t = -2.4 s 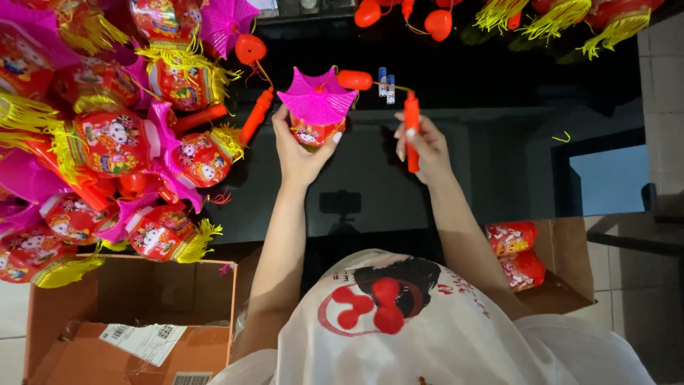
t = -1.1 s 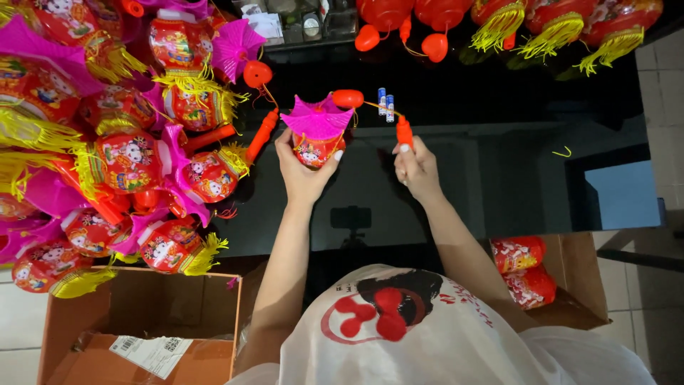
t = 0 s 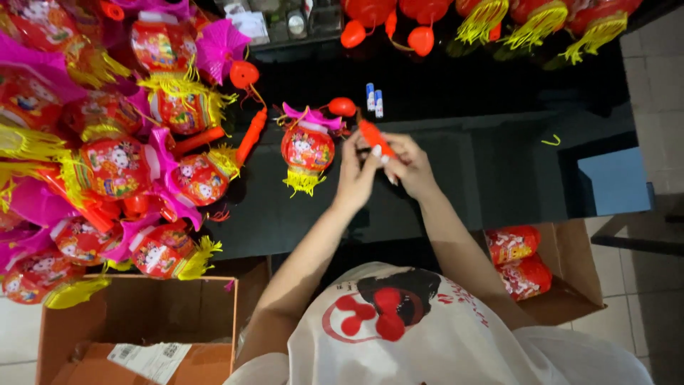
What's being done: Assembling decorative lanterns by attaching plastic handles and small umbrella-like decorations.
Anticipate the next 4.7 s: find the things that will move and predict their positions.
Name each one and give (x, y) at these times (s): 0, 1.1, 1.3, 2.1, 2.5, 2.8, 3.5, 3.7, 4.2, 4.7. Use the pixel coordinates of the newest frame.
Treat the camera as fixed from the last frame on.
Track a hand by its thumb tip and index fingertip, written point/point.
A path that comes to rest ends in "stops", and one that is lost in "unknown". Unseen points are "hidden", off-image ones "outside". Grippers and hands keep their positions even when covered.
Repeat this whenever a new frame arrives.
red plastic tube handle: (378, 143) (365, 143) (368, 143) (362, 143) (367, 145) (366, 142) (357, 139) (345, 143) (351, 146) (362, 148)
blue and white battery: (378, 104) (378, 104) (378, 104) (378, 104) (378, 104) (378, 104) (378, 104) (378, 104) (389, 101) (380, 124)
left hand: (378, 150)/(362, 129) (338, 129)/(347, 121) (340, 130)/(349, 121) (339, 130)/(347, 120) (340, 129)/(347, 120) (338, 129)/(345, 120) (351, 133)/(348, 127) (342, 131)/(335, 128) (346, 132)/(341, 132) (365, 145)/(347, 137)
right hand: (384, 158)/(383, 139) (384, 156)/(380, 136) (383, 154)/(381, 147) (388, 149)/(380, 162) (380, 156)/(383, 139) (375, 152)/(378, 137) (361, 160)/(364, 142) (374, 136)/(376, 128) (389, 108)/(399, 111) (388, 118)/(384, 105)

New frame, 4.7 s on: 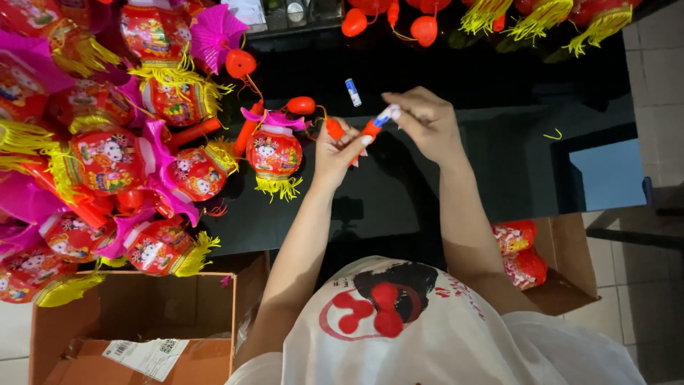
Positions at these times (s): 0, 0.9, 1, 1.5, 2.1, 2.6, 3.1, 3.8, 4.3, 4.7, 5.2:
blue and white battery: (353, 92) (377, 109) (376, 117) (367, 106) hidden hidden hidden hidden hidden hidden hidden
left hand: (367, 138)/(349, 129) (355, 133)/(339, 129) (361, 136)/(342, 131) (339, 123)/(348, 122) (349, 106)/(351, 95) (349, 108)/(350, 99) (356, 110)/(353, 96) (350, 113)/(346, 103) (357, 113)/(351, 100) (357, 116)/(356, 99) (360, 120)/(357, 100)
right hand: (393, 110)/(389, 96) (384, 109)/(381, 99) (380, 114)/(374, 109) (354, 144)/(353, 122) (362, 137)/(361, 122) (363, 133)/(364, 121) (358, 142)/(371, 121) (365, 133)/(368, 122) (362, 141)/(370, 124) stops

